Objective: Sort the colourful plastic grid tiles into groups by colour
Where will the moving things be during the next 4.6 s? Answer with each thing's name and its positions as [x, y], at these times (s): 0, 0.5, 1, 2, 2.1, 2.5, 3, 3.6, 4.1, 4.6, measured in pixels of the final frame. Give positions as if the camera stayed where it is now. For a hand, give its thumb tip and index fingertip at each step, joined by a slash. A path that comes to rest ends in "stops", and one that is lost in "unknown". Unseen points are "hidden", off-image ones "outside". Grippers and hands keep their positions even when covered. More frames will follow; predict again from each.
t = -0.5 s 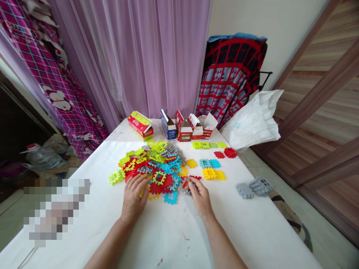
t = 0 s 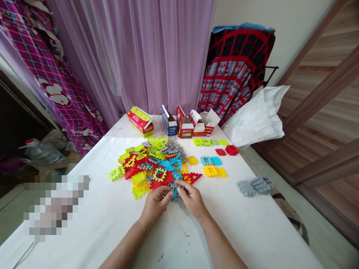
grey square frame tile: [174, 189] [173, 188] [177, 188] [216, 191] [221, 194] [222, 196] [227, 197] [274, 180] stops
left hand: [174, 192]/[172, 193] [171, 191]/[167, 194] [173, 191]/[170, 199] [175, 195]/[173, 200] stops
right hand: [178, 188]/[175, 183] [178, 190]/[177, 187] [181, 186]/[179, 181] [221, 202]/[216, 185] [227, 205]/[222, 187] [219, 201]/[226, 193] [226, 206]/[230, 194] [274, 184]/[282, 174] [268, 184]/[274, 173] [265, 181]/[265, 172]

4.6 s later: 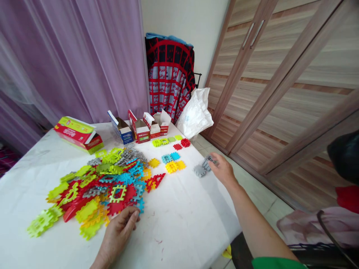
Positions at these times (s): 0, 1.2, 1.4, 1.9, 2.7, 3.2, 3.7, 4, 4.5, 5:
blue window tile: hidden [142, 190] [141, 193] [132, 208] [138, 216] [167, 158] stops
left hand: [140, 213]/[140, 216] [123, 206]/[125, 211] [125, 207]/[128, 209] [127, 207]/[129, 206] [134, 213]/[138, 212] [131, 210]/[135, 210] stops
right hand: [209, 162]/[208, 155] [146, 197]/[146, 182] [146, 202]/[146, 184] [137, 217]/[135, 198] [145, 225]/[139, 208] [173, 162]/[170, 154] [171, 162]/[168, 154] [172, 162]/[168, 154] [172, 162]/[168, 155] [172, 159]/[168, 153]

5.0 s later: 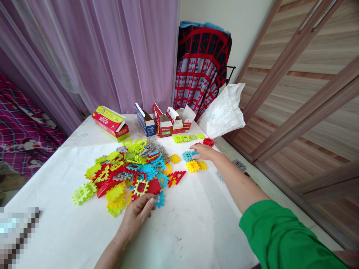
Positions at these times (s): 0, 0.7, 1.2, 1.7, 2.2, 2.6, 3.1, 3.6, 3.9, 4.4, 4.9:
red triangular tile: [179, 175] [179, 179] [181, 180] [180, 178] [191, 189] [191, 192] [191, 204] stops
red triangular tile: [172, 178] [172, 178] [172, 178] [172, 178] [181, 180] [181, 180] [176, 176] [168, 186] [178, 171] [180, 175] [181, 176]
yellow square tile: hidden hidden hidden hidden [180, 182] [181, 182] [174, 176] [159, 183] [146, 178] [131, 189] [136, 190]
left hand: [156, 200]/[157, 200] [156, 200]/[157, 200] [156, 200]/[157, 200] [156, 200]/[157, 200] [156, 200]/[157, 200] [156, 200]/[158, 199] [156, 200]/[157, 199] [161, 184]/[162, 186] [142, 180]/[143, 181] [133, 185]/[133, 180] [137, 189]/[138, 183]
right hand: [193, 157]/[189, 150] [182, 183]/[178, 175] [183, 183]/[180, 177] [183, 179]/[178, 174] [195, 191]/[195, 191] [193, 186]/[191, 179] [174, 184]/[172, 172] [165, 194]/[161, 187] [175, 177]/[173, 172] [176, 178]/[173, 175] [147, 178]/[146, 179]

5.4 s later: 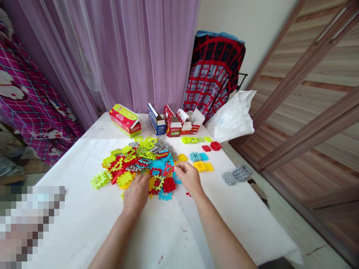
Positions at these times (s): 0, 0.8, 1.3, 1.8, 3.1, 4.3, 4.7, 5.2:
red triangular tile: [188, 194] [188, 194] [188, 194] [188, 194] [197, 185] [190, 168] stops
right hand: [176, 168]/[174, 169] [196, 175]/[193, 172] [191, 174]/[188, 173] [191, 173]/[188, 173] [199, 189]/[197, 189] [195, 170]/[193, 167] [191, 171]/[189, 169] [170, 192]/[168, 182]

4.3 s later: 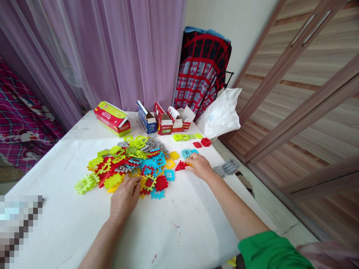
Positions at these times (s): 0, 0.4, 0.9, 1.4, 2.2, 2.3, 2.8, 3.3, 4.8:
solid red square tile: [161, 183] [161, 183] [162, 183] [169, 180] [172, 182] [169, 179] [165, 179] [163, 177] [198, 144]
left hand: [139, 182]/[141, 180] [139, 182]/[141, 179] [139, 183]/[141, 180] [142, 184]/[145, 180] [169, 182]/[165, 186] [166, 181]/[162, 186] [163, 182]/[159, 188] [164, 182]/[160, 190] unknown
right hand: [186, 167]/[185, 164] [183, 169]/[180, 166] [162, 191]/[159, 182] [174, 176]/[169, 176] [176, 176]/[171, 173] [176, 178]/[172, 172] [172, 181]/[170, 182] [168, 187]/[169, 175] [197, 147]/[201, 146]

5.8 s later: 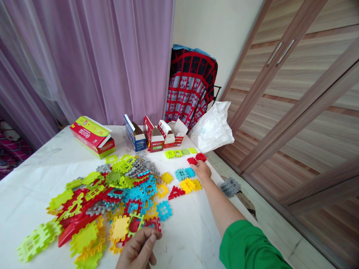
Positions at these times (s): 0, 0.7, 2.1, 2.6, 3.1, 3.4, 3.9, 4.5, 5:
solid red square tile: hidden hidden [129, 214] [175, 171] [192, 160] stops
left hand: [152, 233]/[156, 235] [105, 217]/[108, 213] [124, 214]/[127, 218] [112, 216]/[123, 211] [112, 216]/[121, 211] [113, 215]/[122, 212] [113, 215]/[121, 211] [108, 215]/[118, 211] [81, 220]/[97, 215]
right hand: [192, 165]/[195, 163] [178, 168]/[176, 166] [142, 219]/[141, 201] [177, 178]/[181, 172] [193, 164]/[196, 163] [193, 164]/[196, 164] [193, 165]/[195, 164] [194, 167]/[196, 165] [174, 171]/[173, 170]

